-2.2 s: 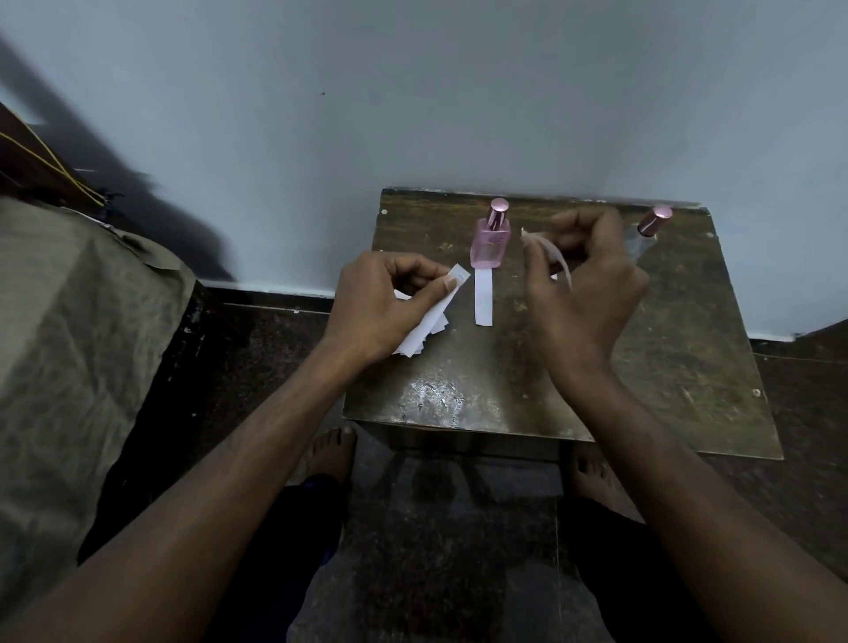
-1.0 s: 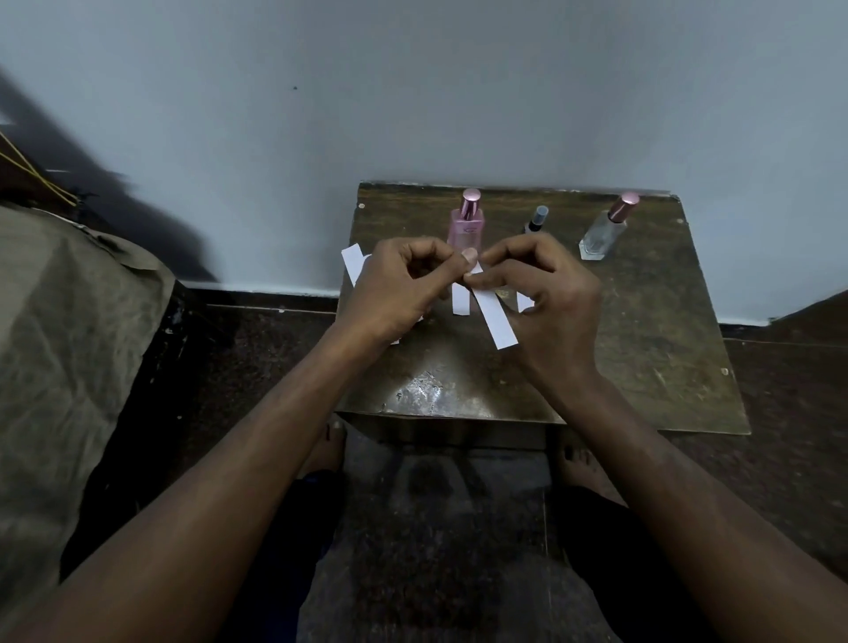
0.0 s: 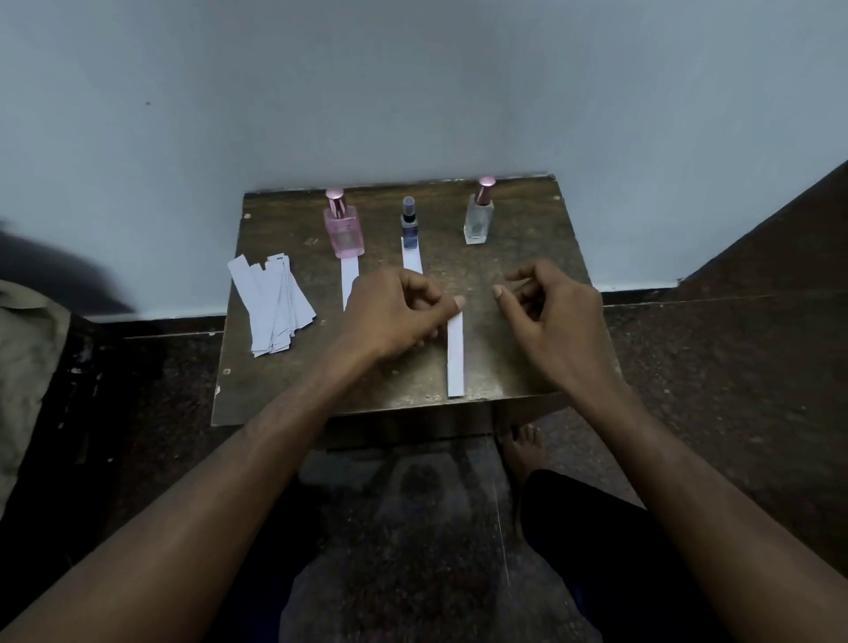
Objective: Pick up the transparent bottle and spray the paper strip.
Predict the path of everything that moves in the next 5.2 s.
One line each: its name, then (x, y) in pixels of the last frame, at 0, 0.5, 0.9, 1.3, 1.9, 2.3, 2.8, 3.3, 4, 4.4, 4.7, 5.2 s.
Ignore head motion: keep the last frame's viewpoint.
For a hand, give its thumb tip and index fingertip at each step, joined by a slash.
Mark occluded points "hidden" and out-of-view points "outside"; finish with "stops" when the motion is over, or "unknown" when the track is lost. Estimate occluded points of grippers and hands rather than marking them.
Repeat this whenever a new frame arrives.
transparent spray bottle: (478, 219) (478, 219) (477, 218) (475, 224) (438, 258) (434, 264) (429, 267) (425, 270) (426, 268) (436, 265) (458, 280) (453, 270)
metallic pink bottle cap: (485, 191) (485, 191) (485, 189) (484, 195) (443, 234) (445, 224) (514, 259) (511, 263) stops
left hand: (463, 296)/(447, 315) (472, 314)/(436, 324) (450, 266)/(433, 301) (439, 270)/(433, 286) (433, 266)/(433, 227) (445, 276)/(435, 234) (445, 280)/(423, 239) (441, 285)/(421, 243) (441, 286)/(419, 243) (443, 275)/(425, 228) (395, 228)/(402, 206) (405, 249)/(411, 232)
right hand: (499, 286)/(509, 276) (484, 226)/(516, 194) (479, 212)/(501, 177) (470, 221)/(486, 203) (431, 261)/(444, 236) (441, 234)/(446, 217) (506, 257)/(522, 259) (503, 267)/(517, 259) (490, 246)/(518, 232) (433, 254)/(405, 242) (441, 248)/(411, 268) (428, 265)/(420, 269)

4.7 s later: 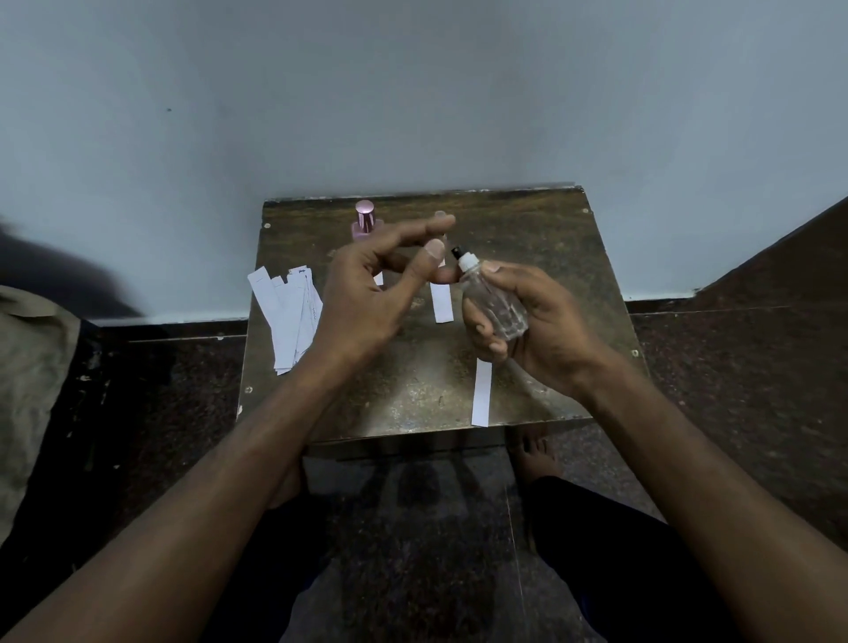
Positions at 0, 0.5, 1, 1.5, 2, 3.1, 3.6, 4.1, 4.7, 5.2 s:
white paper strip: (482, 387) (482, 387) (482, 387) (482, 387) (482, 387) (484, 395) (488, 396) (488, 418) (417, 499) (412, 448)
transparent spray bottle: (493, 300) (488, 289) (484, 302) (499, 293) (565, 331) (539, 420) (551, 386) (550, 407) (480, 535) (467, 478)
left hand: (432, 247)/(438, 223) (440, 268)/(446, 250) (443, 263)/(443, 251) (414, 238)/(428, 233) (496, 336)/(497, 309) (482, 365)/(479, 332) (471, 358)/(467, 355) (467, 382)/(475, 368) (396, 488)/(390, 455) (385, 444)/(386, 433)
right hand: (480, 268)/(445, 288) (464, 286)/(455, 289) (477, 274)/(459, 291) (489, 266)/(446, 236) (561, 305)/(549, 279) (511, 413)/(519, 372) (522, 382)/(539, 331) (516, 406)/(532, 358) (406, 533)/(439, 473) (413, 474)/(436, 421)

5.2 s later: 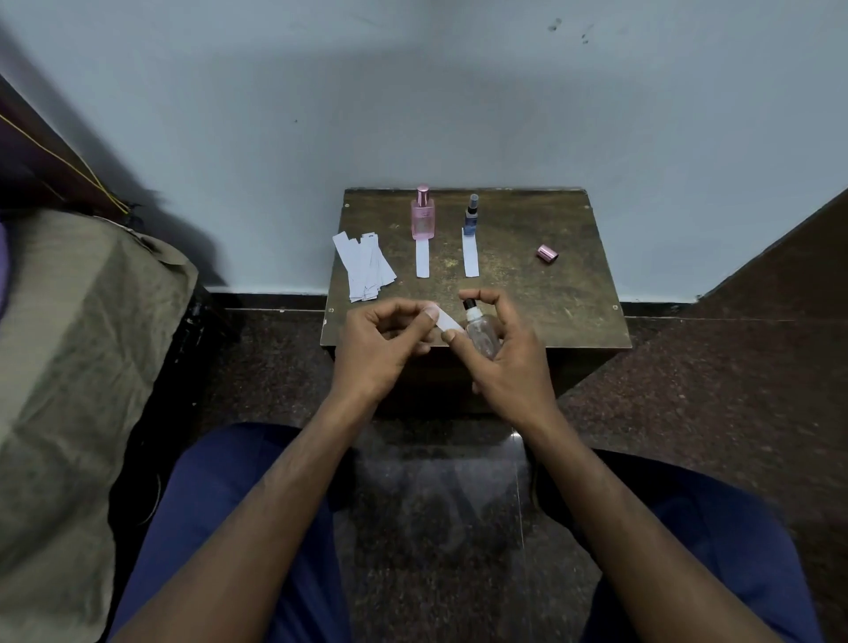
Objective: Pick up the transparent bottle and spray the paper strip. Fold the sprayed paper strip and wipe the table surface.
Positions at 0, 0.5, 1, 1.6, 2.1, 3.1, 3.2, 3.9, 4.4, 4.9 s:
white paper strip: (448, 321) (435, 320) (437, 326) (438, 330) (446, 337) (437, 325) (439, 326) (472, 330) (497, 324) (492, 320)
transparent spray bottle: (481, 331) (500, 340) (511, 343) (530, 339) (544, 335) (569, 345) (568, 333) (536, 285) (525, 218) (519, 214)
left hand: (432, 315)/(432, 311) (405, 290)/(399, 288) (407, 293)/(404, 294) (410, 297)/(407, 297) (423, 304)/(421, 304) (417, 300)/(414, 301) (420, 300)/(417, 303) (462, 310)/(462, 313) (490, 306)/(489, 309) (485, 300)/(486, 302)
right hand: (449, 328)/(465, 296) (487, 321)/(481, 300) (497, 321)/(489, 303) (521, 315)/(518, 296) (538, 305)/(526, 295) (558, 318)/(551, 302) (550, 315)/(564, 292) (518, 284)/(532, 264) (525, 219)/(535, 202) (520, 216)/(525, 199)

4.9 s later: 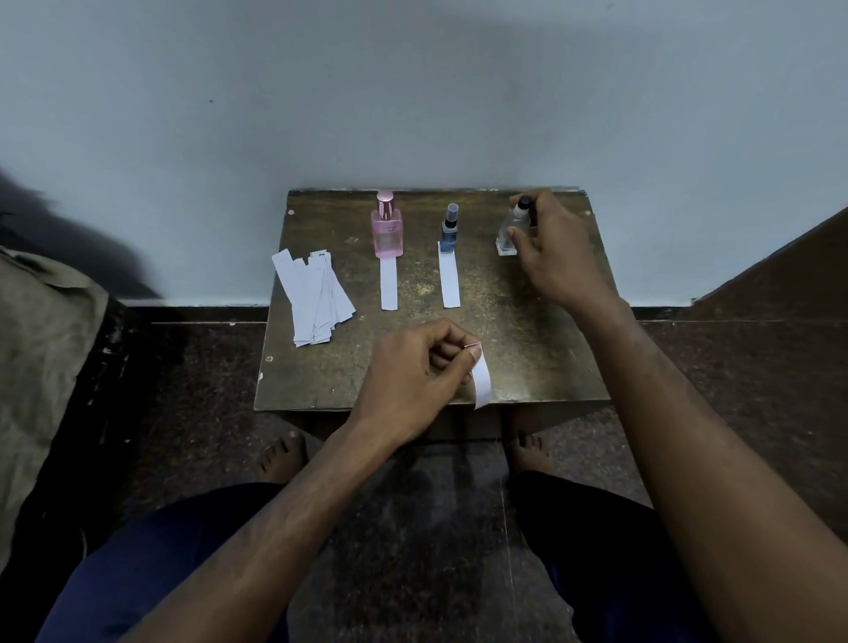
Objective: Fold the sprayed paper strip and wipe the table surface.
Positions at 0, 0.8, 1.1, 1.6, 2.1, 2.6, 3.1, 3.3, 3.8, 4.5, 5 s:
white paper strip: (481, 377) (447, 407) (439, 400) (428, 396) (444, 477) (486, 485) (433, 425) (461, 469) (462, 437) (431, 394) (463, 409)
left hand: (471, 350)/(473, 353) (434, 368)/(438, 369) (418, 361)/(420, 355) (407, 366)/(405, 365) (437, 436)/(439, 430) (468, 469)/(466, 462) (423, 378)/(417, 376) (431, 419)/(426, 421) (441, 392)/(434, 393) (417, 375)/(411, 376) (438, 385)/(435, 387)
right hand: (514, 232)/(519, 208) (473, 347)/(435, 383) (475, 356)/(434, 392) (470, 339)/(451, 374) (477, 350)/(476, 367) (470, 355)/(474, 367) stops

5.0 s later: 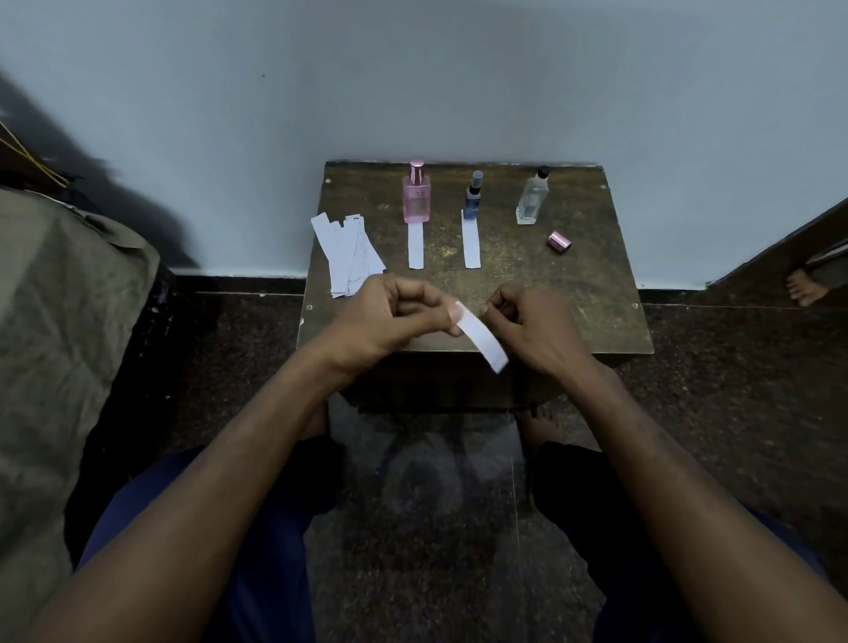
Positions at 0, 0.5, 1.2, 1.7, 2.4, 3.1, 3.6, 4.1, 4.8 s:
white paper strip: (482, 338) (463, 285) (440, 328) (438, 333) (439, 329) (433, 271) (464, 314) (457, 313) (450, 312)
left hand: (461, 317)/(458, 319) (437, 272)/(443, 279) (412, 292)/(404, 290) (419, 299)/(414, 298) (427, 302)/(423, 302) (442, 285)/(444, 285) (446, 306)/(444, 306) (445, 308)/(445, 307) (440, 305)/(436, 304)

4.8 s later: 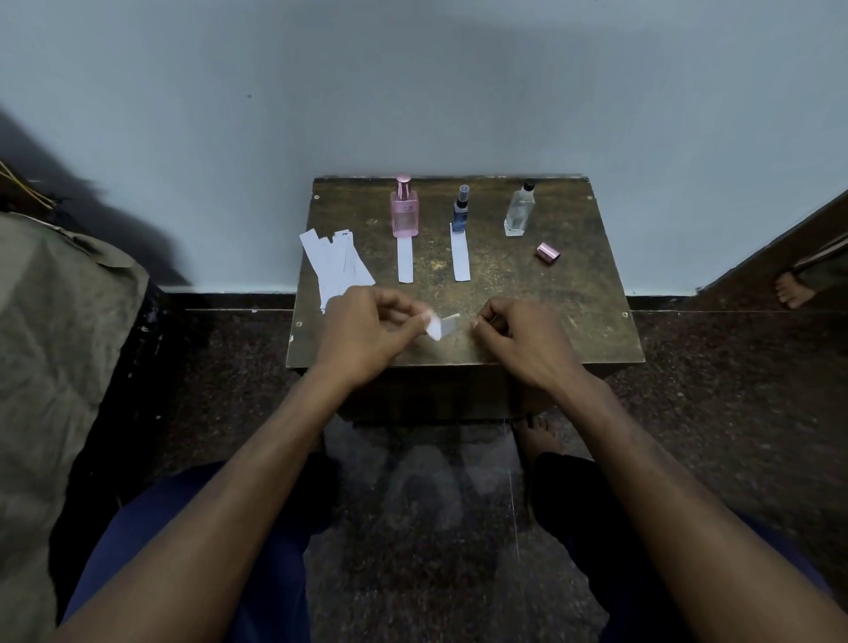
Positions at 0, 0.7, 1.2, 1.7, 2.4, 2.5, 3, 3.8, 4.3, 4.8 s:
white paper strip: (440, 326) (448, 352) (451, 358) (429, 378) (455, 353) (456, 351) (443, 331) (451, 360) (455, 338) (463, 310)
left hand: (430, 320)/(426, 319) (435, 329)/(435, 326) (444, 335)/(443, 335) (436, 336)/(429, 332) (449, 328)/(443, 326) (450, 329)/(445, 326) (420, 295)/(415, 292) (453, 330)/(448, 313) (436, 305)/(454, 313) (445, 334)/(448, 337)
right hand: (475, 322)/(479, 330) (476, 322)/(478, 330) (476, 322)/(478, 331) (475, 322)/(477, 330) (468, 319)/(467, 339) (464, 316)/(460, 349) (457, 325)/(478, 361) (452, 323)/(449, 314) (463, 310)/(460, 308) (493, 283)/(494, 284)

